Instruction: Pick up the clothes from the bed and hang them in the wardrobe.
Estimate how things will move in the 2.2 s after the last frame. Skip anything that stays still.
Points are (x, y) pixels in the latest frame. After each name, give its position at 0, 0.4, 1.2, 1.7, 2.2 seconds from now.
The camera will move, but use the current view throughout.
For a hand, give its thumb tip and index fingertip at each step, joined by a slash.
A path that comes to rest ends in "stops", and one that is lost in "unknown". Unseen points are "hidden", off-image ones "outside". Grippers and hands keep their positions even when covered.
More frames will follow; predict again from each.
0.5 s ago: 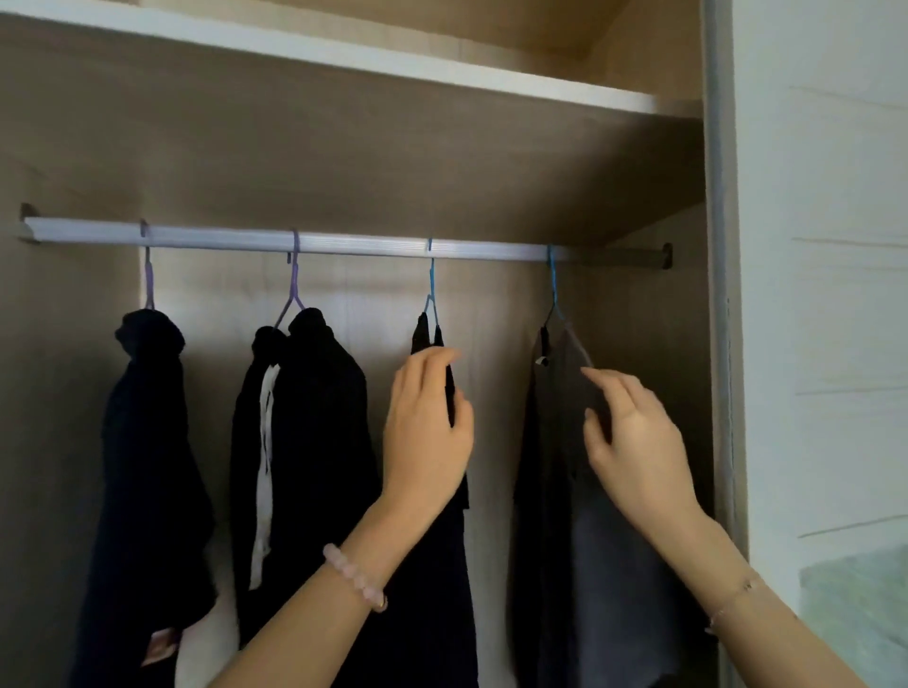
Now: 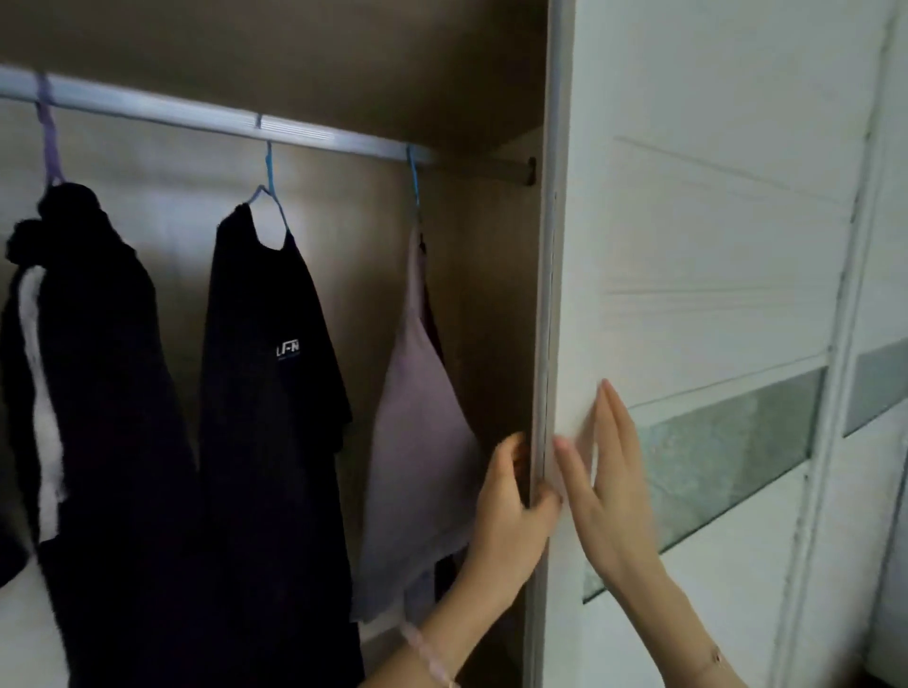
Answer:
white sliding wardrobe door: (695, 355) (683, 378) (156, 443) outside outside
left hand: (565, 483)/(536, 431) (592, 509)/(550, 494) outside unknown
right hand: (557, 433)/(600, 377) (539, 451)/(578, 399) (30, 656)/outside outside unknown

